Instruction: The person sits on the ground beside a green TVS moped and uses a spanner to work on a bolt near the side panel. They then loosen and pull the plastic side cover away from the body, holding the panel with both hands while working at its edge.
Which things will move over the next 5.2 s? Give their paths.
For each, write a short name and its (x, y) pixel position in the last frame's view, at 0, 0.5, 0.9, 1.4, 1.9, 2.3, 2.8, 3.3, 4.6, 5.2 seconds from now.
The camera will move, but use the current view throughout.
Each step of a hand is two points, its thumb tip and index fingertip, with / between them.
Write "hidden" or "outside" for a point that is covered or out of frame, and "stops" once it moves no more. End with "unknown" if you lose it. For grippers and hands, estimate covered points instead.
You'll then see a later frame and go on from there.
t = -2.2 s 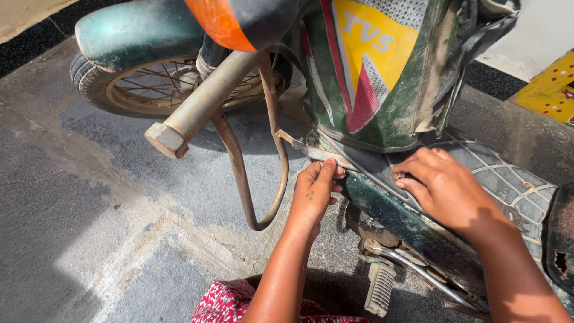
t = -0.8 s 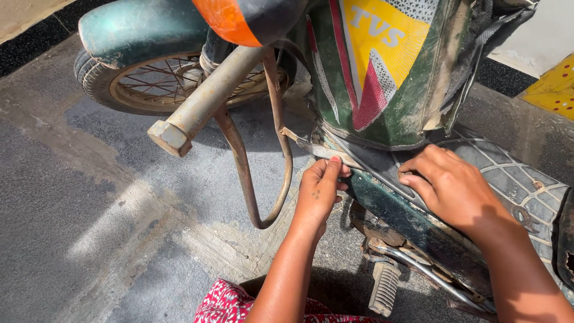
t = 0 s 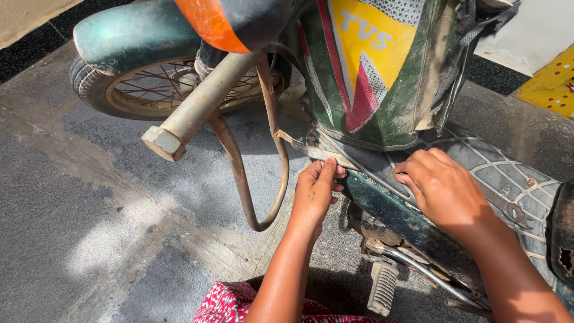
right hand: (398, 180)/(401, 172) (402, 181)/(400, 171) (401, 178)/(406, 175) (399, 178)/(413, 174) (398, 171)/(417, 177) (403, 178)/(414, 172) (399, 177)/(410, 175) (394, 177)/(411, 171) (403, 180)/(411, 170) (409, 179)/(417, 167)

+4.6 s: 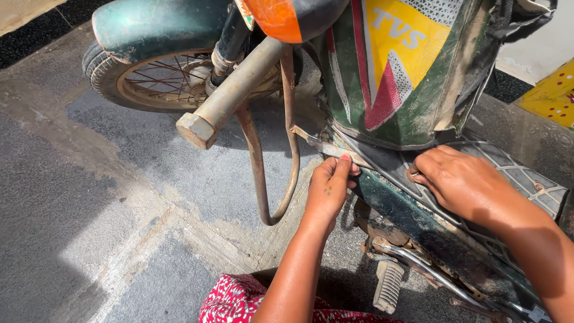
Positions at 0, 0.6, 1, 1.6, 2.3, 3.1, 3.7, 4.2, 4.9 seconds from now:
small rusty bolt: (412, 172) (415, 172) (414, 172) (413, 173) (417, 172) (415, 172) (417, 172) (421, 173) (437, 172)
right hand: (415, 179)/(422, 170) (420, 178)/(428, 168) (411, 176)/(420, 169) (413, 170)/(433, 172) (416, 168)/(434, 170) (414, 166)/(428, 171) (414, 163)/(427, 171) (423, 164)/(447, 164) (446, 165)/(436, 160)

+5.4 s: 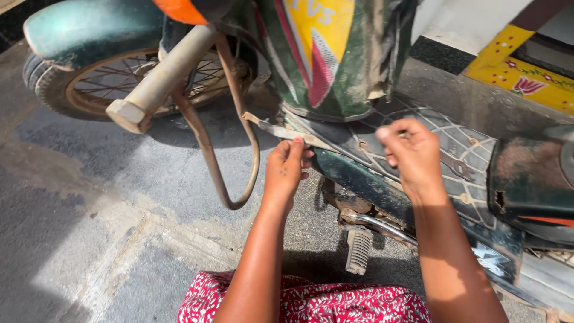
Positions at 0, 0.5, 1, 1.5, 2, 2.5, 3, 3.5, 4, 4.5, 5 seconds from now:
flat dark steel spanner: (448, 161) (431, 156) outside outside outside outside outside outside outside (443, 318) (392, 250)
left hand: (300, 139)/(308, 149) (330, 154)/(331, 172) (401, 207)/(395, 211) outside outside outside outside outside outside (485, 311)/(472, 304) (413, 215)/(414, 224)
right hand: (382, 132)/(388, 132) (429, 162)/(443, 164) outside outside outside outside outside outside outside unknown

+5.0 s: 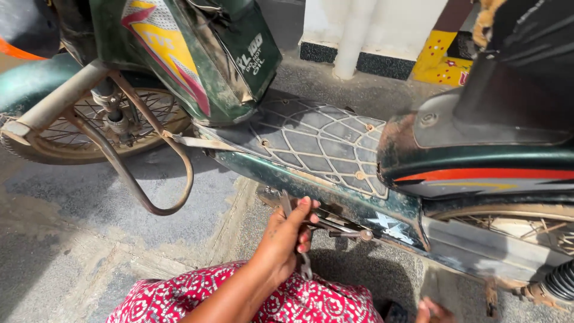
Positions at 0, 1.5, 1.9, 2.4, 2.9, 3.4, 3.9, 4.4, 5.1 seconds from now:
flat dark steel spanner: (295, 233) (337, 195) (338, 115) (333, 113) (332, 113) (318, 116) (313, 122) (331, 106) (343, 83)
left hand: (310, 201)/(318, 210) (288, 152)/(295, 166) (290, 154)/(283, 174) (281, 150)/(270, 164) (281, 155)/(270, 168) stops

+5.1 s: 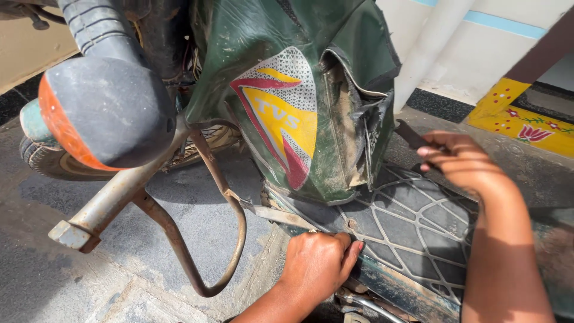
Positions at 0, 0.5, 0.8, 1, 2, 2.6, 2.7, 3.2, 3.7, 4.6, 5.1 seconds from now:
flat dark steel spanner: (420, 144) (399, 188) (397, 186) (402, 178) hidden (413, 158) (415, 159) (417, 168) (416, 169) (411, 207) (407, 234)
left hand: (362, 246)/(341, 255) (363, 248)/(342, 257) (364, 249)/(342, 257) (363, 248)/(342, 257) (360, 240)/(340, 253) (363, 241)/(342, 255) (365, 242)/(343, 255) (365, 244)/(343, 256) (364, 245)/(343, 256) (366, 242)/(345, 252) (393, 252)/(385, 215)
right hand: (419, 153)/(416, 147) (396, 201)/(401, 182) (395, 197)/(399, 182) (402, 188)/(400, 173) (391, 122)/(388, 116) (438, 147)/(436, 147) (440, 150)/(438, 150) (441, 165)/(437, 161) (434, 166)/(434, 162) (402, 130)/(401, 126) (405, 241)/(409, 225)

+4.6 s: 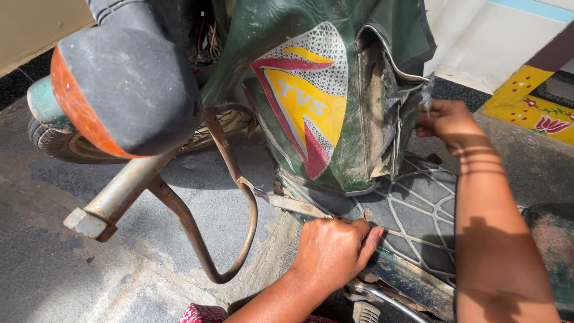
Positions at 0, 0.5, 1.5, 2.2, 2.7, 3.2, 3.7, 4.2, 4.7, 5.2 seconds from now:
flat dark steel spanner: (425, 198) (421, 225) (426, 182) (420, 157) (424, 144) (429, 128) (430, 180) (438, 180) (440, 186) (426, 183)
left hand: (381, 233)/(358, 242) (409, 244)/(402, 205) (420, 236)/(389, 178) (420, 234)/(389, 178) (422, 232)/(387, 177) (427, 233)/(395, 175) (427, 235)/(395, 181) stops
right hand: (419, 117)/(417, 112) (418, 231)/(423, 216) (425, 192)/(432, 176) (423, 161)/(421, 152) (398, 121)/(393, 112) (436, 111)/(433, 106) (448, 189)/(449, 181) (442, 191)/(448, 183) (448, 202)/(460, 194) (429, 194)/(438, 189)

